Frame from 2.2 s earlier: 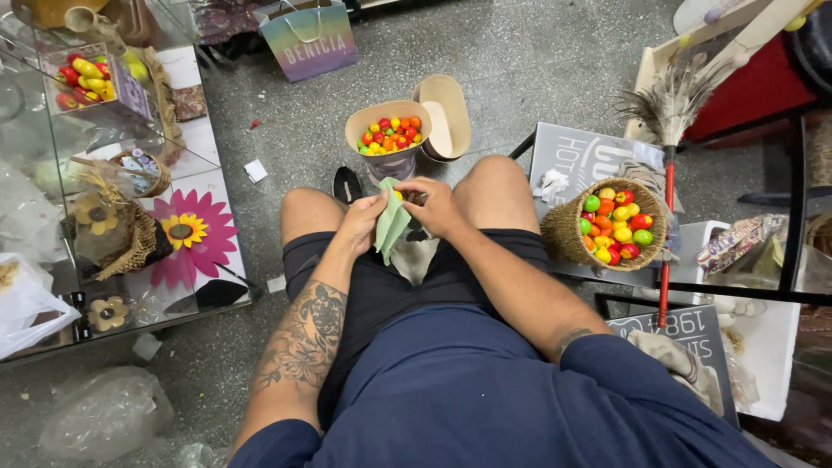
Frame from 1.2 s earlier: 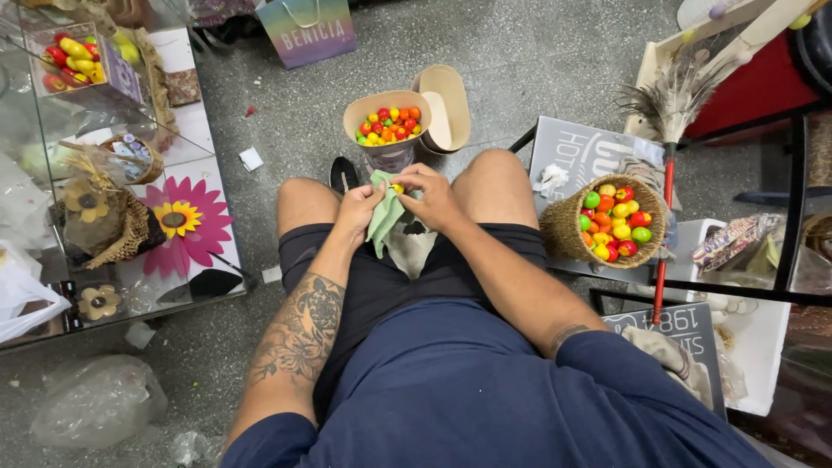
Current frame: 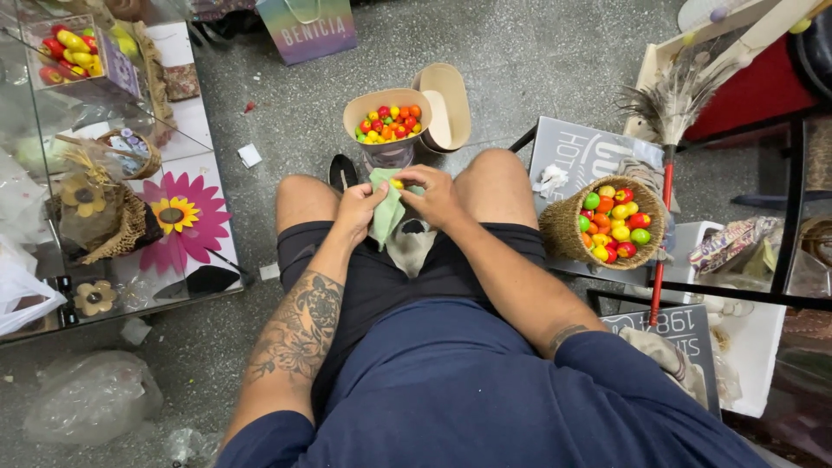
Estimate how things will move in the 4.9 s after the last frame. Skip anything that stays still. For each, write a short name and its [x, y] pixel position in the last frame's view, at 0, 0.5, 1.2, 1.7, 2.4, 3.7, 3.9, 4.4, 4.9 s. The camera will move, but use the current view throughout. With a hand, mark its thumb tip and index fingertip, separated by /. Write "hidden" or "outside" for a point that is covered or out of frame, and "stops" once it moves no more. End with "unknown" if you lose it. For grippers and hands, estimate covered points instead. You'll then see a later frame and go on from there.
light green cloth: [386, 208] [390, 208] [388, 209] [384, 205] [380, 197] [398, 204] [404, 205] [407, 207] [399, 183]
small yellow artificial fruit: [398, 185] [397, 185] [397, 187] [393, 186] [406, 162] hidden hidden hidden hidden
small green artificial fruit: [590, 200] [590, 200] [590, 200] [590, 200] [590, 200] [590, 200] [590, 200] [606, 204] [526, 145]
left hand: [388, 184]/[389, 190] [389, 184]/[393, 190] [384, 184]/[386, 194] [383, 181]/[383, 189] [379, 194]/[382, 193] [382, 186]/[385, 189] [388, 188]/[393, 190] [392, 189]/[396, 191] [367, 162]/[390, 156]
right hand: [400, 194]/[394, 179] [395, 200]/[394, 168] [397, 196]/[389, 183] [394, 196]/[384, 180] [404, 171]/[403, 162] [626, 215]/[635, 201] [618, 222]/[620, 197] [604, 215]/[616, 195] [532, 152]/[534, 136]

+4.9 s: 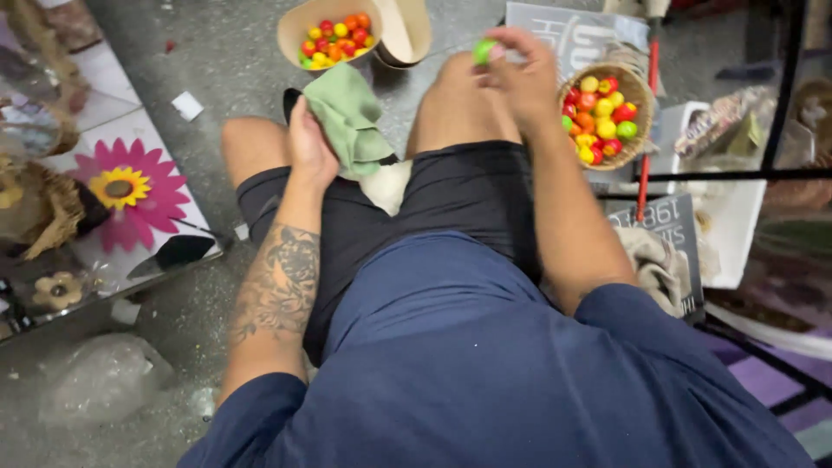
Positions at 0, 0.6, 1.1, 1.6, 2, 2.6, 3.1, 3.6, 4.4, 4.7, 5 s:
light green cloth: [347, 120] [335, 129] [340, 141] [340, 137] [344, 144] [334, 143] [335, 141] [338, 146] [334, 139] stops
small green artificial fruit: [485, 52] [352, 118] [344, 124] [342, 121] [341, 125] [339, 132] [339, 132] [340, 129] [342, 125] stops
left hand: [304, 101]/[330, 88] [331, 127]/[332, 111] [330, 124]/[333, 128] [330, 118]/[327, 108] [326, 116]/[341, 120] [327, 116]/[332, 114] [329, 126]/[332, 114] [329, 124]/[332, 117] [334, 114]/[334, 113] stops
right hand: [491, 60]/[491, 39] [352, 133]/[343, 109] [344, 135]/[336, 113] [344, 133]/[334, 115] [339, 139]/[330, 124] [343, 140]/[330, 127] [342, 140]/[324, 127] [338, 136]/[330, 121] [339, 130]/[332, 120] [340, 132]/[331, 117] [343, 126]/[328, 113]

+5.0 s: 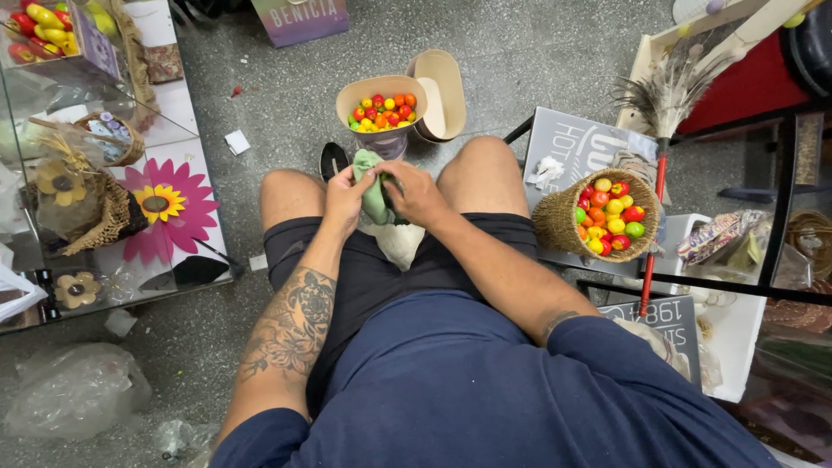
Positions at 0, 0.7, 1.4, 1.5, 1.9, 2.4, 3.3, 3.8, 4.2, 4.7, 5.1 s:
light green cloth: [372, 186] [379, 180] [373, 190] [375, 190] [360, 162] [363, 183] [375, 184] [377, 187] [381, 195] [382, 185] [382, 194]
left hand: [375, 171]/[374, 166] [366, 167]/[377, 169] [368, 174]/[372, 176] [367, 174]/[371, 177] [343, 161]/[354, 155] [374, 191]/[364, 179] [372, 175]/[373, 175] [364, 167]/[368, 165] [375, 173]/[371, 162] [370, 171]/[373, 162] [377, 173]/[377, 166]
right hand: [385, 180]/[375, 168] [382, 181]/[382, 171] [386, 174]/[388, 160] [388, 178]/[387, 163] [387, 184]/[386, 168] [389, 171]/[391, 156] [399, 165]/[398, 151] [387, 177]/[390, 160] [387, 179]/[388, 163] [388, 181]/[394, 162] [386, 185]/[382, 172]

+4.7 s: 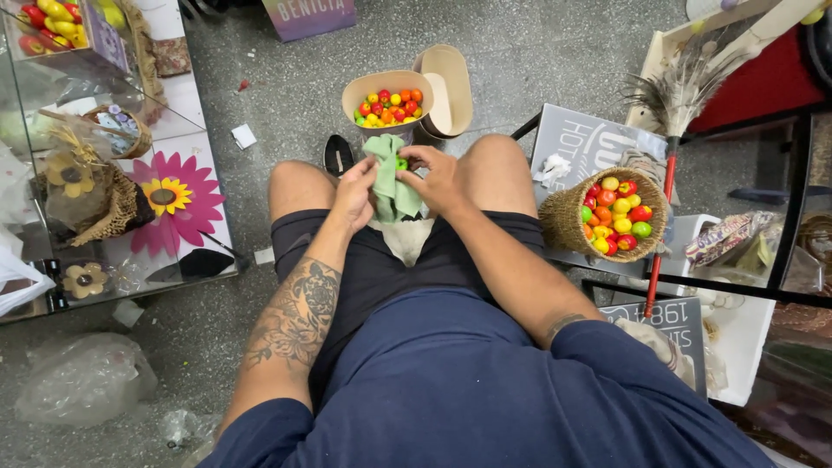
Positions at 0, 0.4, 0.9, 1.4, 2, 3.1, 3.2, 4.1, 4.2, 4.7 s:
left hand: [378, 164]/[381, 155] [385, 167]/[385, 159] [382, 163]/[383, 162] [380, 163]/[380, 163] [382, 162]/[382, 163] [384, 163]/[382, 159] [385, 163]/[381, 159] [384, 164]/[389, 173] stops

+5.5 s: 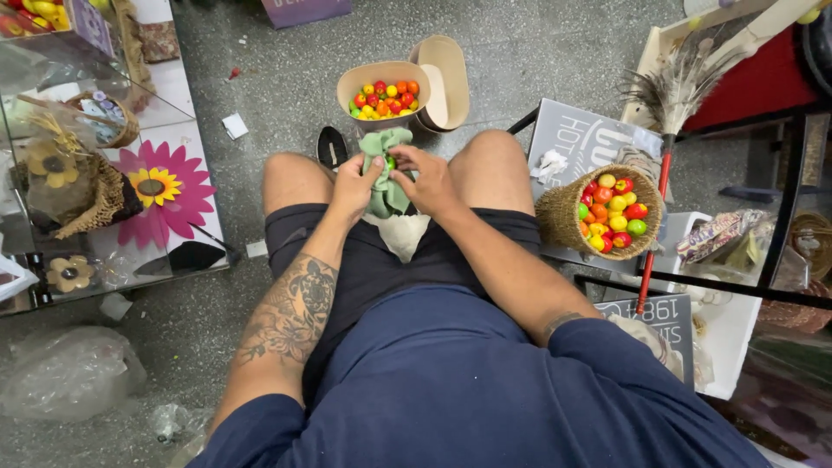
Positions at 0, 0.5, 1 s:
light green cloth: [385, 175] [383, 192] [380, 204]
left hand: [382, 155]/[384, 160] [381, 160]/[389, 174] [384, 170]/[390, 181]
right hand: [391, 174]/[390, 151] [386, 185]/[389, 159] [381, 195]/[394, 179]

